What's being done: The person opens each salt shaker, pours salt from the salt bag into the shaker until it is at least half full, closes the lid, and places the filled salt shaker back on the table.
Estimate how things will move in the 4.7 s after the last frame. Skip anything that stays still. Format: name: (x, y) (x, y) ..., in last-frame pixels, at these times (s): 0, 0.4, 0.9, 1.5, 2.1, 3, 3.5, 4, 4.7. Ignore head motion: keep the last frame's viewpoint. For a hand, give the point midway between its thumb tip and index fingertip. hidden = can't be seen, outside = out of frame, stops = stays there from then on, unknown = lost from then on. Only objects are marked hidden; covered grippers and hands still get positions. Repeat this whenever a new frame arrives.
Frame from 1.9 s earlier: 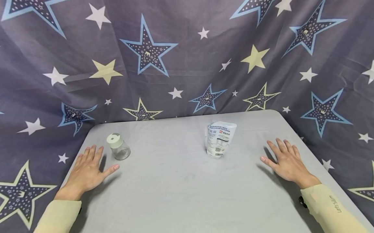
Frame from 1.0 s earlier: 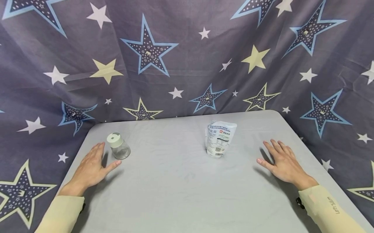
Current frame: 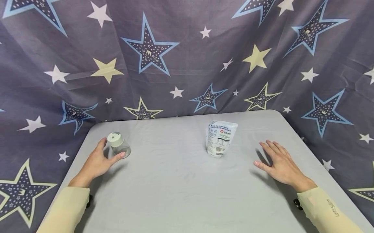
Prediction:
glass salt shaker with pale green lid: (119, 146) (119, 146) (119, 145) (119, 145) (120, 146) (126, 148) (130, 150) (134, 151) (139, 152)
left hand: (111, 145) (113, 144) (116, 144) (119, 145) (119, 145) (125, 148) (129, 150) (134, 151) (138, 153)

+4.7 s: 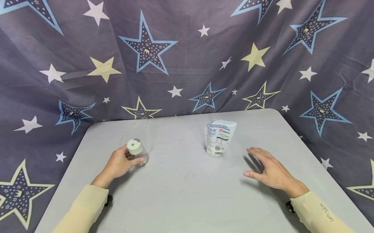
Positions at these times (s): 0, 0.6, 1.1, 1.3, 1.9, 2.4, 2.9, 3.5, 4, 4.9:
glass salt shaker with pale green lid: (138, 152) (142, 154) (145, 155) (146, 155) (150, 157) (154, 158) (157, 160) (160, 161) (164, 161) (171, 163)
left hand: (136, 152) (141, 154) (144, 155) (145, 155) (150, 157) (153, 159) (156, 160) (159, 161) (164, 162) (170, 164)
right hand: (241, 160) (240, 162) (238, 162) (238, 163) (236, 165) (235, 165) (234, 165) (234, 166) (233, 166) (228, 168)

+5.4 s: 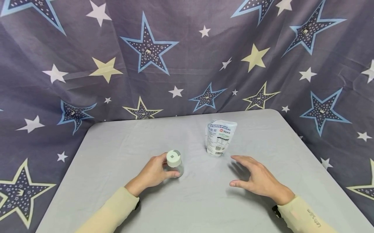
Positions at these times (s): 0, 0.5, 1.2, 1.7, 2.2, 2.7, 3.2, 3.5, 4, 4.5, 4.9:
glass salt shaker with pale green lid: (175, 164) (179, 165) (183, 167) (185, 169) (188, 172) (188, 172) (188, 172) (188, 173) (189, 173) (191, 173) (192, 173)
left hand: (174, 164) (178, 165) (181, 167) (183, 170) (186, 173) (186, 174) (186, 175) (187, 176) (188, 176) stops
right hand: (226, 169) (224, 170) (219, 169) (216, 170) (214, 169) (212, 169) (210, 169) unknown

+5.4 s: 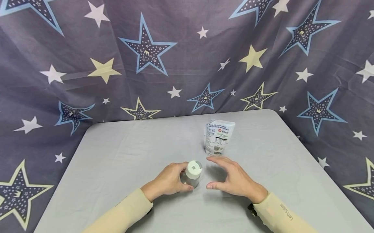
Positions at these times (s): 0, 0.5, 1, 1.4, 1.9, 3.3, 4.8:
right hand: (202, 171) (198, 172) (196, 171) (194, 171) (192, 171) (193, 170) (195, 168)

